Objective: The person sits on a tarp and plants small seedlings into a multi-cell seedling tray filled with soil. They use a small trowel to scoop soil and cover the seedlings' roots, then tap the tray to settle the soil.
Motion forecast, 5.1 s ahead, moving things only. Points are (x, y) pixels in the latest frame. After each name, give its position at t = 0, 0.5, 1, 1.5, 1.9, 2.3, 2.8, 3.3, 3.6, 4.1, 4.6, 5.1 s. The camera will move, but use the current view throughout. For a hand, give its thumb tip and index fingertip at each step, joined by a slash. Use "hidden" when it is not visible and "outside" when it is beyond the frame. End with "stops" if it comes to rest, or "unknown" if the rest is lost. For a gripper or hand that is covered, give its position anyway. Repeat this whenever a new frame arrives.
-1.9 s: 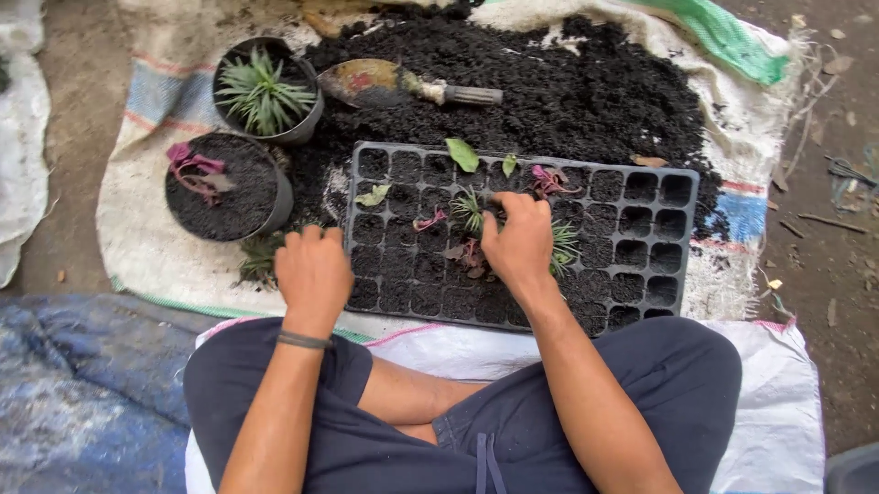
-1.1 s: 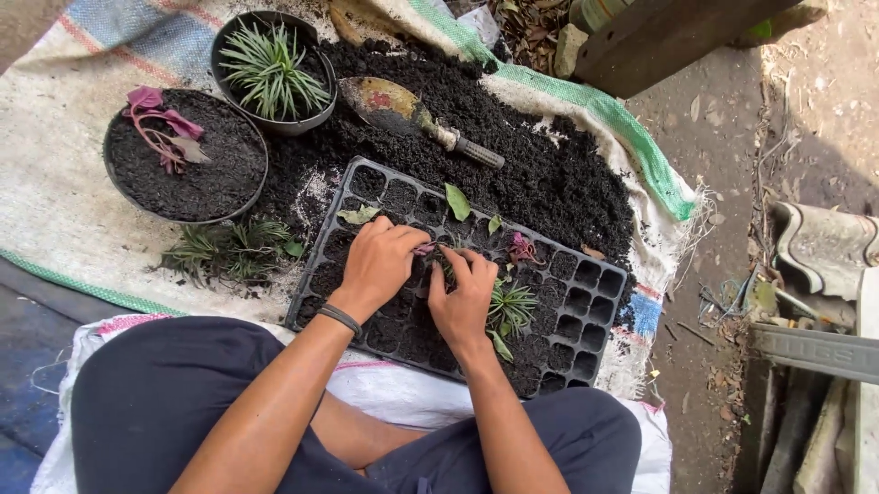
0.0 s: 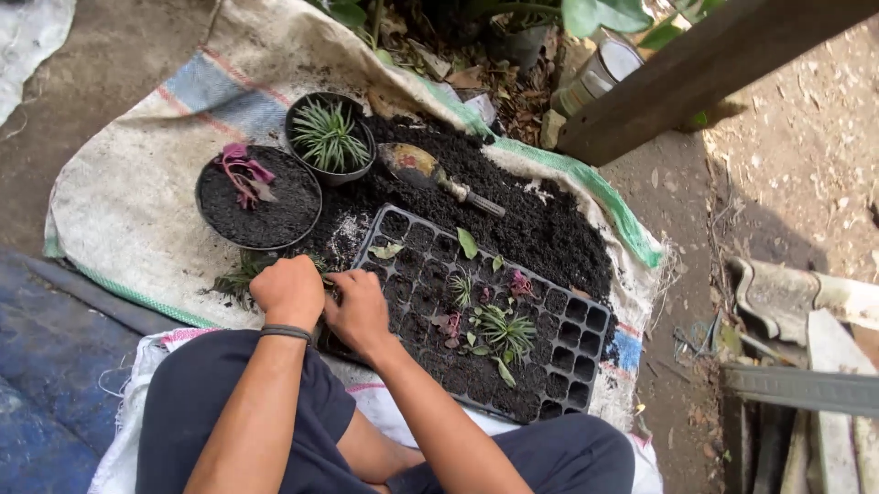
small thin purple seedling: (382, 272) (320, 263) stops
small spiky green seedling: (461, 290) hidden hidden hidden (466, 276) (461, 286) (443, 276) (333, 273) (336, 259) hidden hidden hidden
large spiky green seedling: (507, 332) (507, 332) (507, 332) (507, 332) (507, 332) (507, 332) (507, 332) (507, 332) (507, 332) (507, 332) (507, 300) (507, 293)
left hand: (298, 277)/(298, 291) (391, 267)/(393, 247) (427, 278)/(427, 268) (427, 284)/(430, 275) (428, 285)/(431, 275) (431, 289)/(433, 280) (430, 286)/(434, 273) (304, 277)/(304, 275) (293, 286)/(283, 286) (478, 322)/(479, 309) (497, 318)/(492, 306) (496, 310)/(490, 301)
right hand: (326, 298)/(327, 280) (448, 271)/(451, 258) (445, 274)/(445, 271) (447, 291)/(449, 285) (462, 281)/(461, 276) (462, 302)/(465, 288) (450, 280)/(451, 273) (336, 280)/(333, 270) (333, 279)/(324, 274) (520, 325)/(524, 297) (511, 311)/(511, 308) (516, 311)/(518, 300)

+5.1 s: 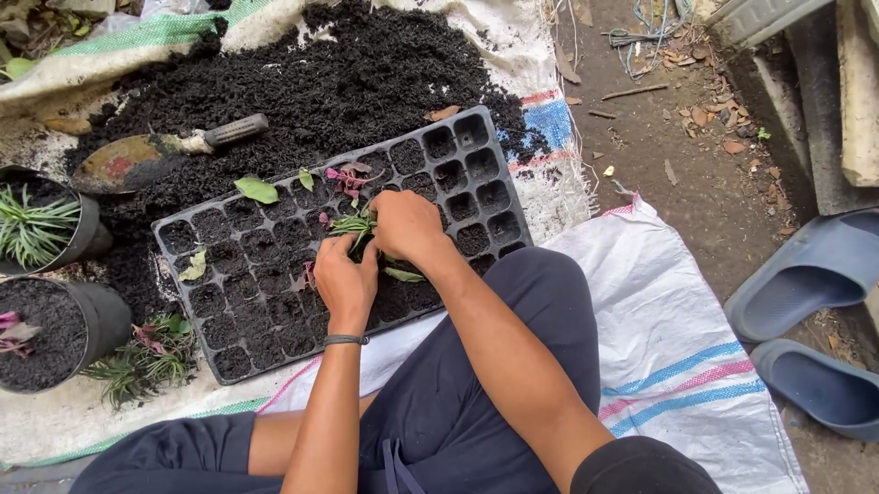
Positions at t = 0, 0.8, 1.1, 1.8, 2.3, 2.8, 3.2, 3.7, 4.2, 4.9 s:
large spiky green seedling: (356, 225) (306, 237) (204, 295) (165, 357) (157, 356) stops
dark-leaved purple seedling: (308, 276) (308, 276) (308, 276) (308, 276) (308, 276) (318, 285) (290, 276) (295, 283) (240, 318) (164, 343)
left hand: (370, 242)/(359, 238) (318, 254)/(308, 253) (221, 321)/(201, 308) (142, 392)/(148, 390) (288, 315)/(280, 302) (325, 317)/(317, 305) (303, 302)/(300, 294) (303, 307)/(295, 294) (239, 352)/(240, 339) (148, 365)/(106, 376)
right hand: (379, 234)/(381, 216) (316, 258)/(317, 242) (202, 315)/(201, 302) (166, 380)/(153, 357) (340, 281)/(322, 274) (327, 297)/(329, 291) (313, 290)/(309, 286) (303, 300)/(299, 295) (241, 344)/(238, 336) (254, 337)/(252, 324)

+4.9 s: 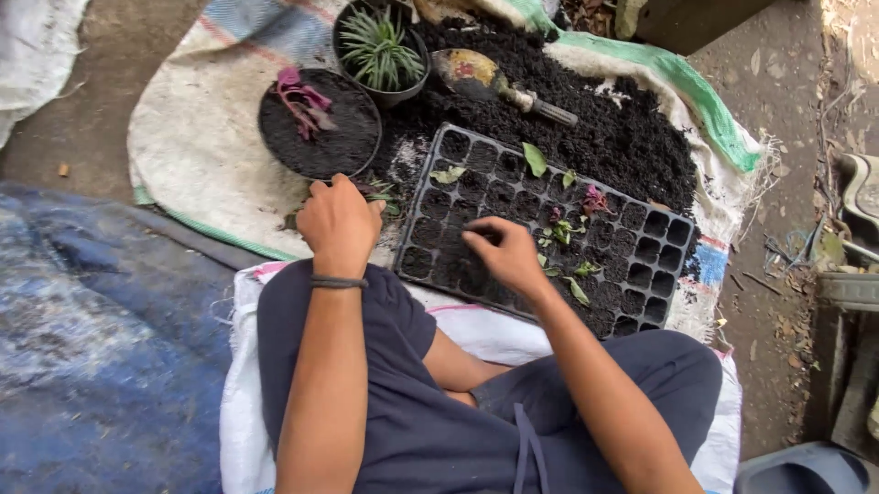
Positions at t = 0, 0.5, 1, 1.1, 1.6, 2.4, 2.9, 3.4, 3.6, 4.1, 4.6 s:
dark-leaved purple seedling: (371, 194) (307, 179) stops
broad green leaf seedling: (534, 159) (534, 159) (534, 159) (540, 147) (543, 141) (527, 171) (536, 167) (387, 178) (356, 190) (360, 195) hidden
small green leaf seedling: (569, 178) (569, 178) (569, 178) (569, 178) (569, 178) (571, 173) (567, 173) (412, 189) (379, 201) (387, 204) hidden
left hand: (378, 203)/(334, 188) (514, 244)/(513, 229) (561, 174)/(561, 164) (566, 170)/(565, 151) (558, 162)/(563, 143) (560, 193)/(559, 183) (560, 186)/(559, 179) (411, 200)/(406, 192) (379, 221)/(371, 216) (366, 215)/(358, 204) (442, 185)/(437, 168)
right hand: (467, 241)/(467, 229) (603, 207)/(609, 199) (597, 201)/(600, 189) (595, 204)/(595, 191) (579, 211)/(572, 182) (580, 205)/(571, 179) (574, 203)/(569, 181) (570, 208)/(559, 192) (505, 224)/(505, 200) (397, 227)/(383, 213) (553, 244)/(542, 228)

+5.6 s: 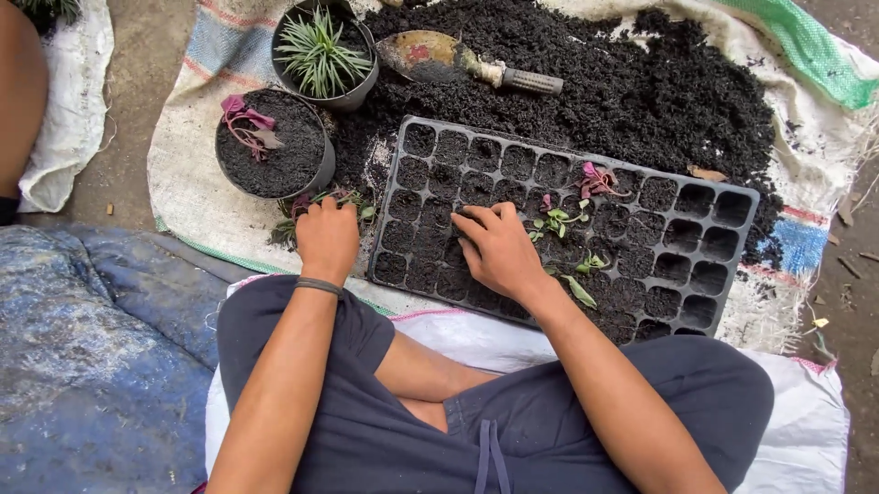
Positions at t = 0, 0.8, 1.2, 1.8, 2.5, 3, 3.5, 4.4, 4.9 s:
leafy magenta seedling: (596, 178) (596, 178) (583, 169) (580, 157) (590, 140) (458, 191) (338, 210) (331, 195) (331, 195)
small leafy green sprig: (555, 221) (555, 221) (555, 221) (569, 186) (550, 210) (471, 234) (420, 233) (338, 233) (338, 233)
left hand: (346, 217)/(345, 213) (416, 214)/(411, 199) (550, 202)/(550, 188) (561, 189)/(556, 184) (547, 192)/(561, 186) (469, 220)/(470, 207) (323, 240)/(324, 234) (428, 233)/(428, 217) (522, 226)/(531, 210)
right hand: (464, 239)/(453, 219) (546, 203)/(541, 186) (606, 196)/(614, 176) (606, 175)/(605, 173) (593, 180)/(593, 171) (482, 224)/(475, 212) (343, 239)/(338, 229) (587, 222)/(595, 205) (551, 214)/(553, 190)

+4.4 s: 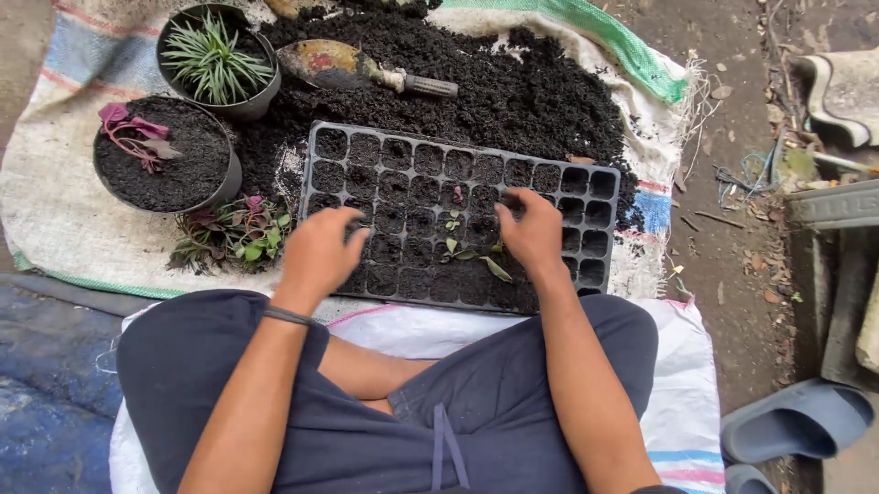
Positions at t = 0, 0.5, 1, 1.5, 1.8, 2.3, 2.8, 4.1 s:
tiny two-leaf green seedling: (456, 250) (456, 250) (456, 250) (463, 246) (447, 246) (446, 242) (442, 235) hidden
left hand: (362, 232)/(360, 218) (448, 217)/(454, 201) (450, 211)/(451, 200) (421, 231)/(420, 221) (429, 248)/(438, 243) (438, 247)/(440, 240) (439, 246)/(437, 238) (420, 265)/(414, 255)
right hand: (502, 208)/(506, 193) (471, 204)/(470, 182) (475, 212)/(469, 203) (472, 246)/(466, 239) (460, 254)/(455, 248) (461, 245)/(460, 239) (457, 238)/(452, 230) (515, 243)/(510, 228)

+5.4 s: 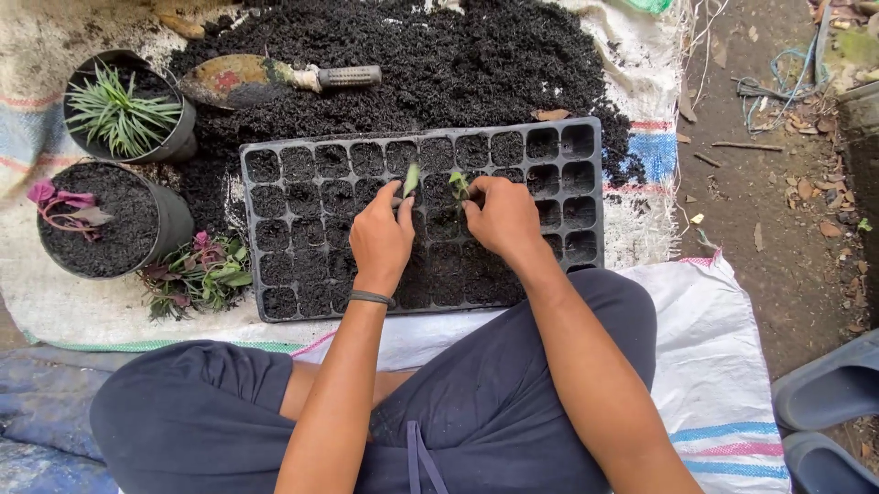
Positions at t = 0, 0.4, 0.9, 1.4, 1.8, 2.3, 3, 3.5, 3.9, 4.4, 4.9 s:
small garden trowel: (279, 78) (279, 78) (279, 78) (279, 78) (279, 78) (279, 78) (279, 78) (279, 78) (279, 78) (298, 89) (296, 88)
long narrow leaf seedling: (411, 180) (410, 179) (417, 182) (436, 199) (341, 222) hidden hidden hidden hidden hidden hidden
small curly green seedling: (459, 182) (453, 184) (460, 173) (449, 180) (349, 210) hidden hidden hidden hidden hidden hidden
left hand: (405, 201)/(397, 185) (405, 197)/(402, 192) (408, 199)/(405, 193) (424, 214)/(424, 209) (346, 245)/(343, 237) (206, 298)/(209, 299) (284, 248)/(289, 249) (335, 244)/(305, 221) (317, 252)/(303, 237) (301, 225)/(287, 217) (302, 221)/(298, 215)
right hand: (474, 205)/(472, 199) (471, 197)/(464, 189) (484, 185)/(474, 177) (467, 200)/(464, 194) (362, 235)/(356, 227) (235, 289)/(232, 283) (335, 273)/(332, 247) (447, 292)/(451, 260) (422, 215)/(424, 181) (385, 98)/(389, 66) (372, 77)/(389, 48)

